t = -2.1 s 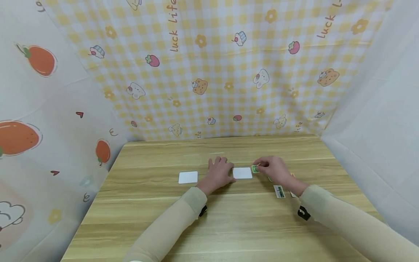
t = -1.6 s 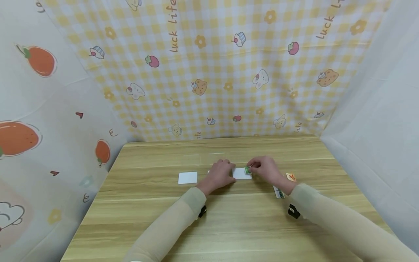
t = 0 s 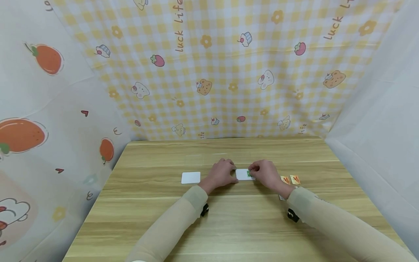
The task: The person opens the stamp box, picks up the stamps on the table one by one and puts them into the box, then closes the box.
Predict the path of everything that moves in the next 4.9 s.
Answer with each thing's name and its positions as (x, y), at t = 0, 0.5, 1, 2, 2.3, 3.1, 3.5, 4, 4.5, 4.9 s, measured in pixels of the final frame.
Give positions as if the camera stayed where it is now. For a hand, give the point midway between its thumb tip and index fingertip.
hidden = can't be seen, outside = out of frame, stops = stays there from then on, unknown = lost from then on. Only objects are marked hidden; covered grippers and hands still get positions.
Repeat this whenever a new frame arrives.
green stamp: hidden hidden hidden (274, 179) (274, 178) (274, 177) (272, 175) (268, 174) (257, 171) (247, 171)
right hand: (247, 173) (248, 171) (255, 166) (271, 177) (270, 179) (270, 181) (270, 177) (266, 173) (254, 170) (244, 170)

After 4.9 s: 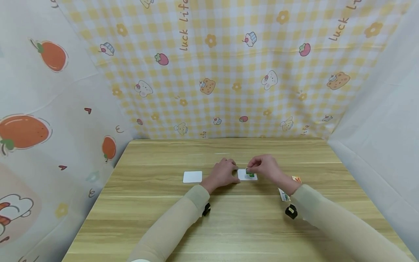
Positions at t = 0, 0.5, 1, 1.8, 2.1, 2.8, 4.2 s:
left hand: (238, 176) (238, 177) (238, 177) (238, 176) (238, 177) (237, 176) (215, 179)
right hand: (246, 170) (240, 173) (240, 173) (240, 173) (239, 171) (250, 166) (279, 194)

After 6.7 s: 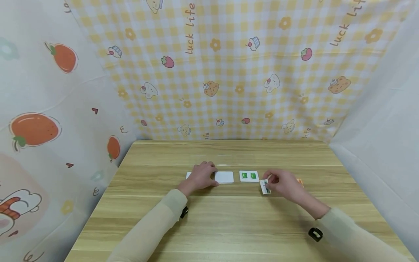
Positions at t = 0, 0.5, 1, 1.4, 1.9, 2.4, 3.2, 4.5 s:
white stamp with gray-green picture: (266, 186) (251, 179) (234, 174) (229, 175) stops
right hand: (264, 184) (248, 176) (232, 171) (227, 173) (226, 173) (227, 174) (225, 172) (255, 172)

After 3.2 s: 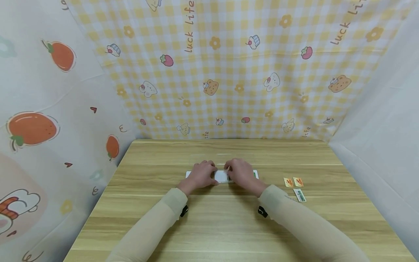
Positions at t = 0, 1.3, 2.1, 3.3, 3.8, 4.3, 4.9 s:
white stamp with gray-green picture: (300, 195) (300, 195) (300, 195) (299, 195) (300, 195) (297, 196) (285, 192)
right hand: (225, 172) (254, 171) (289, 175) (297, 195) (297, 195) (296, 195) (284, 190)

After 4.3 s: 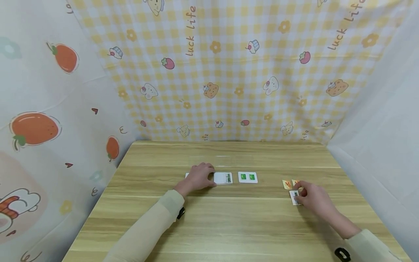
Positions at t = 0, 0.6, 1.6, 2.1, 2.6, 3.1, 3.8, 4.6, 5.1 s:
white stamp with gray-green picture: (295, 197) (284, 194) (259, 182) (245, 176) (229, 172) (220, 174) (218, 176) stops
right hand: (294, 196) (283, 192) (256, 180) (242, 174) (226, 170) (217, 171) (215, 174) (215, 175) (216, 172)

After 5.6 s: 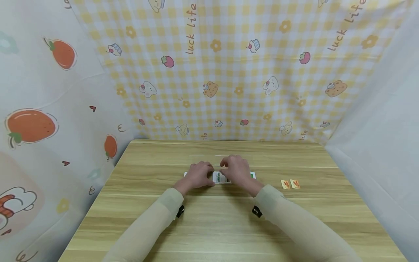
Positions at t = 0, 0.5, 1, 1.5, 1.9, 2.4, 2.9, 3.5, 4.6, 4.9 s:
left hand: (213, 179) (210, 176) (202, 176) (192, 178) (187, 179) stops
right hand: (218, 169) (228, 169) (250, 170) (270, 174) (285, 178) (292, 181) (292, 183) (294, 184) (293, 180) (289, 178)

